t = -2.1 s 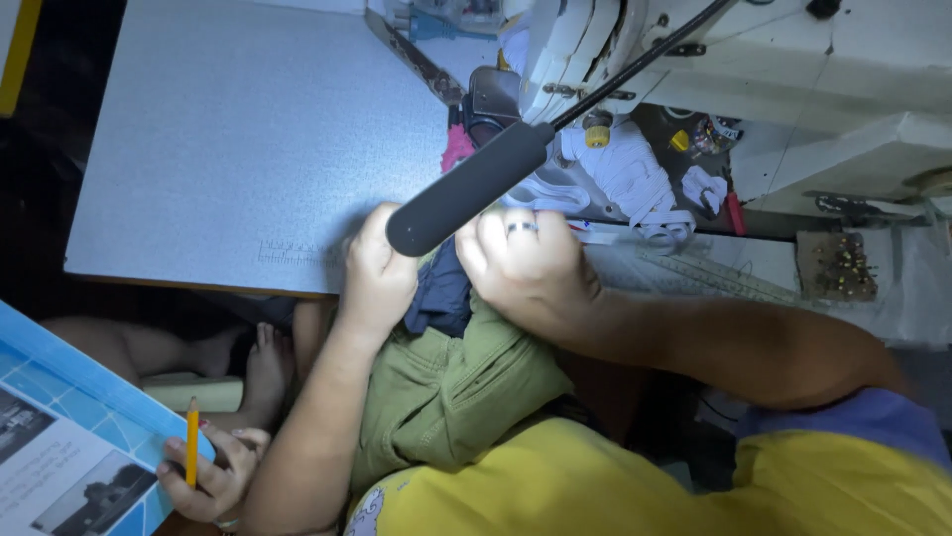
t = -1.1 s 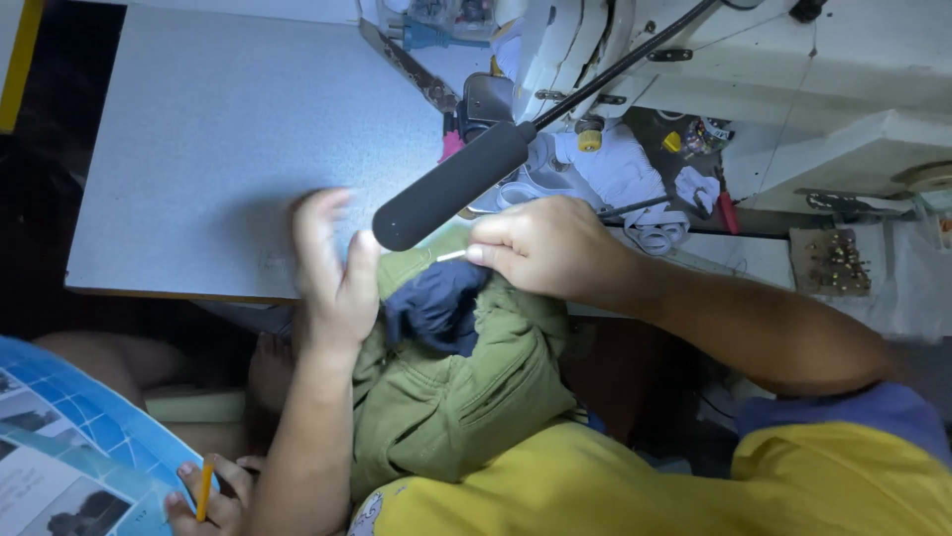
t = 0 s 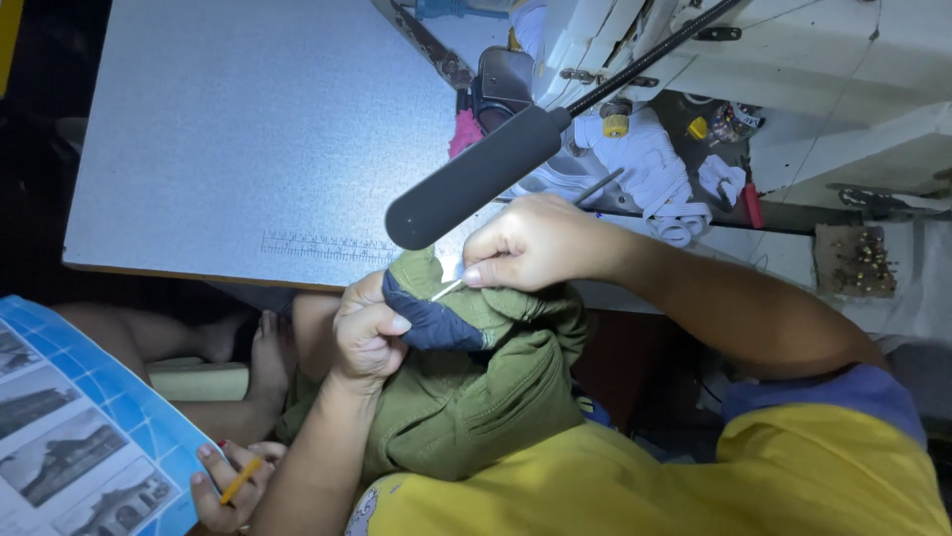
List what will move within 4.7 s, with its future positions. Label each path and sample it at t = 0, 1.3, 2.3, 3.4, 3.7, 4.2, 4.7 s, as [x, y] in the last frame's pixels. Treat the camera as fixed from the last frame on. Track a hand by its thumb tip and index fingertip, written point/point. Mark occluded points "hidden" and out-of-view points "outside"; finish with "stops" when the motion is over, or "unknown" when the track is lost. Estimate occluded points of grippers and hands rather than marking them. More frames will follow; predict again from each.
olive green shorts with navy lining: [461, 380] [453, 336] [475, 326] [463, 337] [463, 336] [455, 358] [443, 362]
long thin metal rod: [528, 234] [586, 191] [593, 195] stops
razor blade: hidden hidden hidden [748, 177] [756, 202] [472, 293] [460, 288]
left hand: [402, 326]/[417, 293] [399, 240]/[393, 185] [431, 268]/[403, 237] [439, 274]/[418, 232] [446, 285]/[417, 233] [447, 304]/[391, 256] [422, 307]/[395, 264]
right hand: [469, 279]/[469, 279] [659, 237]/[648, 219] [724, 225]/[731, 206] [764, 189]/[764, 163] [766, 206]/[760, 185] [478, 291]/[457, 268] [467, 284]/[467, 276]

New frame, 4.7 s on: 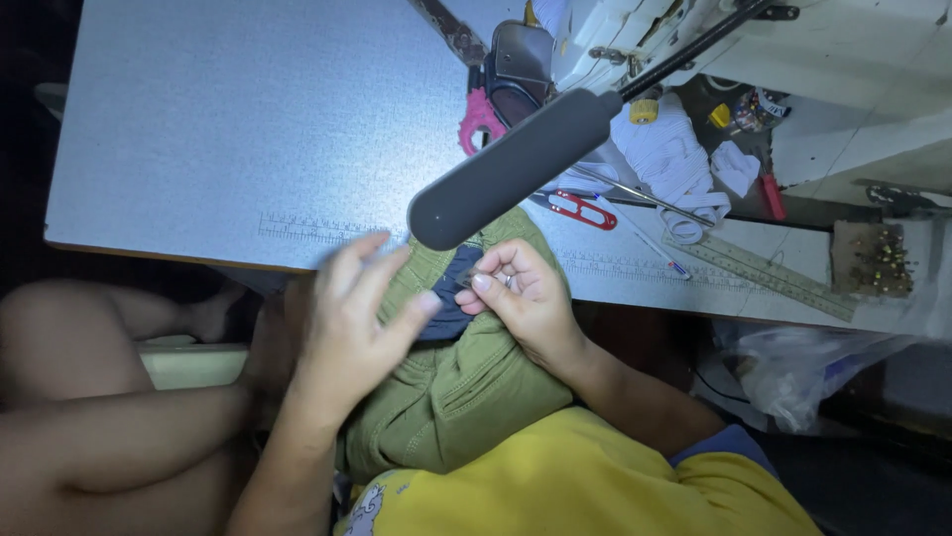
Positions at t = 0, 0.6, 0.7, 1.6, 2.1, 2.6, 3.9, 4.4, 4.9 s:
razor blade: [470, 277] [470, 267] [475, 271] [486, 282] [528, 277] [489, 285] [475, 288] [483, 303] [474, 298]
left hand: [432, 298]/[404, 252] [422, 268]/[419, 285] [420, 271]/[412, 287] [430, 276]/[429, 280] [435, 280]/[417, 294] [431, 297]/[434, 312] [433, 288]/[423, 299] [436, 299]/[431, 310] [440, 298]/[435, 307]
right hand: [478, 274]/[477, 265] [477, 279]/[473, 259] [478, 279]/[471, 268] [474, 288]/[476, 290] [512, 287]/[506, 289] [480, 296]/[492, 307] [467, 281]/[474, 293] [473, 302]/[490, 319] [470, 291]/[486, 308]

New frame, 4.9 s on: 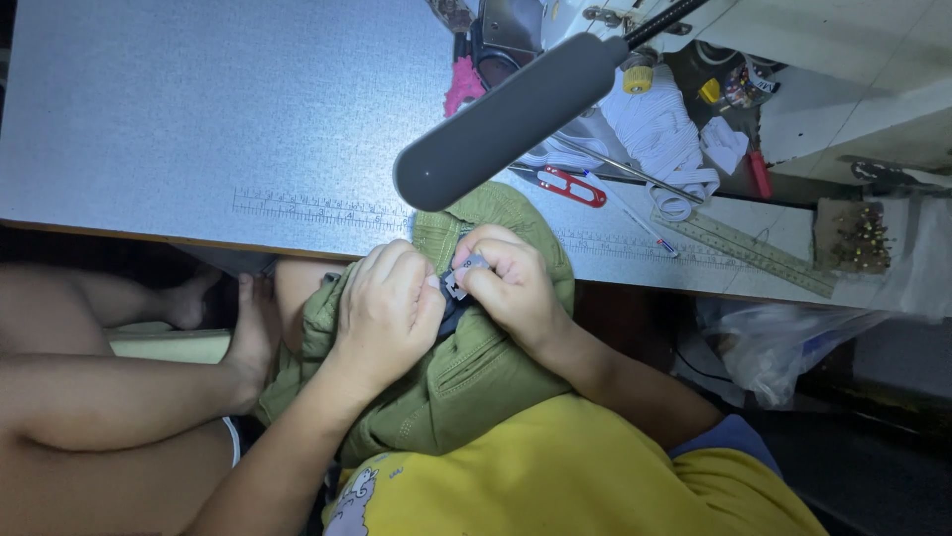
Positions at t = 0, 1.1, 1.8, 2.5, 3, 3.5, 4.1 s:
razor blade: [463, 277] [469, 277] [478, 264] [490, 263] [491, 260] [463, 275] [456, 277]
left hand: [428, 278]/[422, 287] [438, 283]/[436, 292] [421, 275]/[421, 287] [440, 278]/[434, 270] [432, 273]/[434, 275] [431, 270]/[419, 273] [434, 270]/[422, 275]
right hand: [458, 270]/[475, 287] [468, 262]/[482, 290] [476, 254]/[477, 274] [486, 257]/[475, 265] [482, 255]/[473, 266] [463, 265]/[470, 282] [457, 261]/[467, 279]

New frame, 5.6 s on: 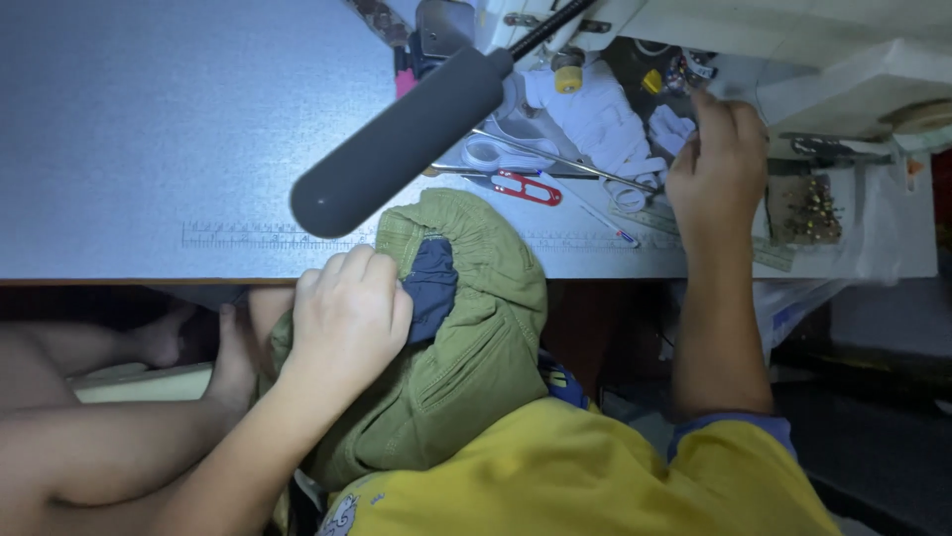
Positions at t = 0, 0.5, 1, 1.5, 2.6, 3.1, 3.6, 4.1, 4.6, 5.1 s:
olive green shorts with navy lining: [431, 350] [427, 350] [407, 362] [403, 368] [408, 364] [409, 364] [403, 367] [407, 368] [404, 355] [416, 362]
long thin metal rod: [550, 156] [565, 149] [492, 245] [438, 295] [309, 132] [303, 142] [341, 142] [372, 131] [461, 215] [590, 336]
dark gray gooseneck lamp: [397, 143] [397, 143] [397, 143] [397, 143] [397, 143] [397, 143] [397, 143] [397, 143] [585, 249] [498, 207]
left hand: [384, 287]/[378, 299] [377, 286]/[375, 295] [370, 283]/[368, 291] [374, 280]/[368, 283] [381, 292]/[348, 283] [381, 301]/[357, 280] [352, 301]/[352, 298] [349, 292]/[343, 273] [357, 280]/[318, 228] [366, 274]/[367, 254]
right hand: [698, 138]/[695, 96] [615, 171]/[590, 156] [464, 254]/[467, 261] [411, 293]/[400, 285] [303, 153]/[306, 128] [306, 146]/[283, 157] [340, 121]/[325, 133] [369, 147]/[349, 159] [429, 267]/[441, 284] [574, 226]/[558, 185]

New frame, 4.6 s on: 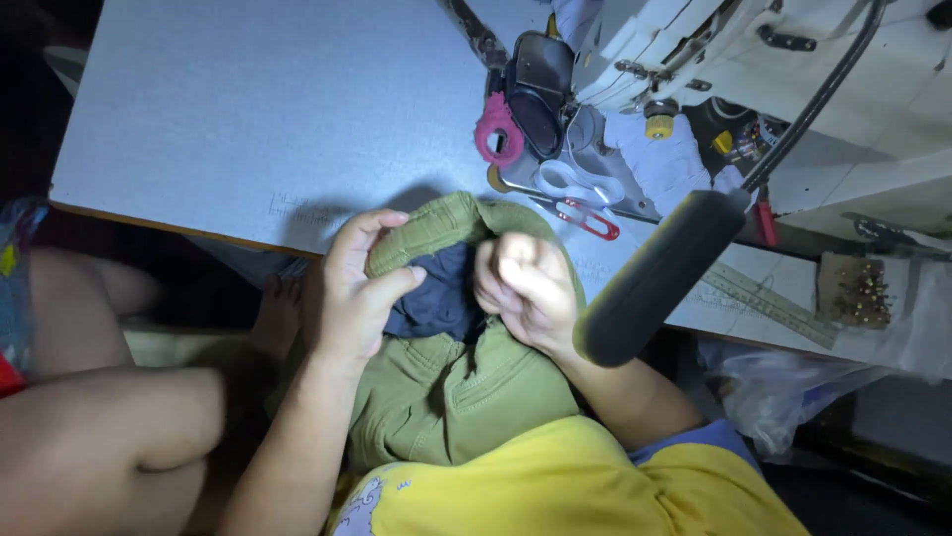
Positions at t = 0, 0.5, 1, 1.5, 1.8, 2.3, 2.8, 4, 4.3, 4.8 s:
long thin metal rod: [562, 224] [684, 356] [593, 339] [557, 341] [585, 367] [575, 369] [608, 345] [566, 152] stops
red thread snips: [582, 217] [582, 217] [582, 217] [582, 217] [582, 217] [582, 217] [582, 217] [527, 259] [511, 270] [481, 260]
dark gray gooseneck lamp: [659, 277] [591, 225] [529, 61] stops
left hand: [426, 271]/[401, 217] [435, 267]/[440, 249] [434, 257]/[421, 221] [438, 266]/[425, 221] [427, 266]/[380, 196] [454, 34]/[476, 29] [435, 259]/[398, 192] [425, 239]/[414, 204] [424, 230]/[411, 193] [424, 237]/[414, 202]
right hand: [500, 270]/[505, 288] [665, 251]/[654, 213] [553, 326]/[521, 247] [523, 347]/[508, 317] [558, 375]/[534, 334] [535, 356]/[528, 333] [587, 336]/[560, 323] [593, 212]/[576, 213] [516, 249]/[480, 247] [466, 230]/[447, 262]

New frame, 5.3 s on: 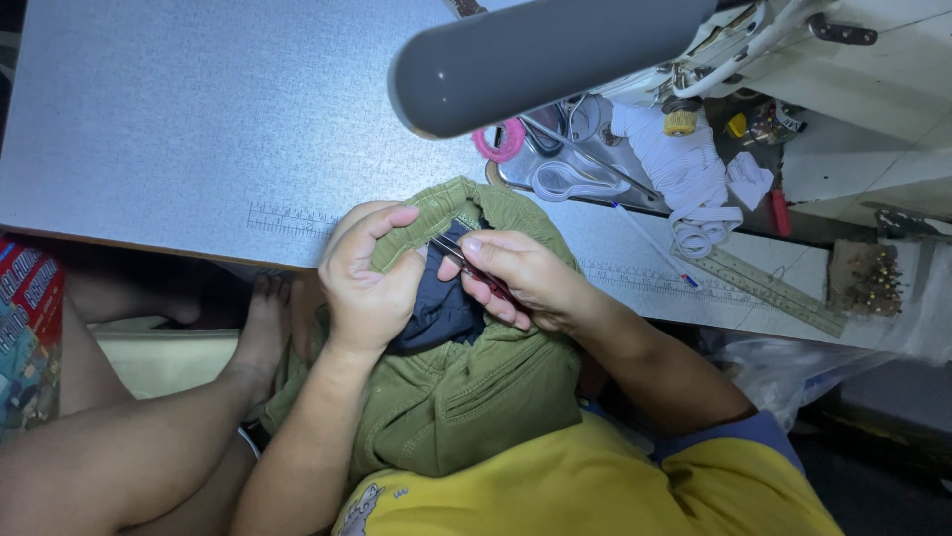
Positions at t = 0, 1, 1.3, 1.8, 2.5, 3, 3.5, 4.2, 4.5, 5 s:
red thread snips: [479, 270] [482, 267] [480, 263] [478, 263] [476, 261] [471, 257] [465, 252] [488, 269] [487, 267] [481, 265]
left hand: [418, 243]/[410, 214] [426, 256]/[411, 224] [424, 255]/[411, 226] [422, 256]/[410, 229] [422, 256]/[412, 231] [424, 258]/[407, 224] [426, 255]/[409, 222] [443, 265]/[429, 235] stops
right hand: [463, 240]/[447, 273] [470, 269]/[468, 262] [471, 261]/[470, 260] [471, 264]/[473, 264] [468, 264]/[474, 265] [459, 262]/[458, 258] [456, 254]/[458, 254] [489, 277]/[485, 274] [482, 277]/[481, 273] [476, 273]/[482, 275]

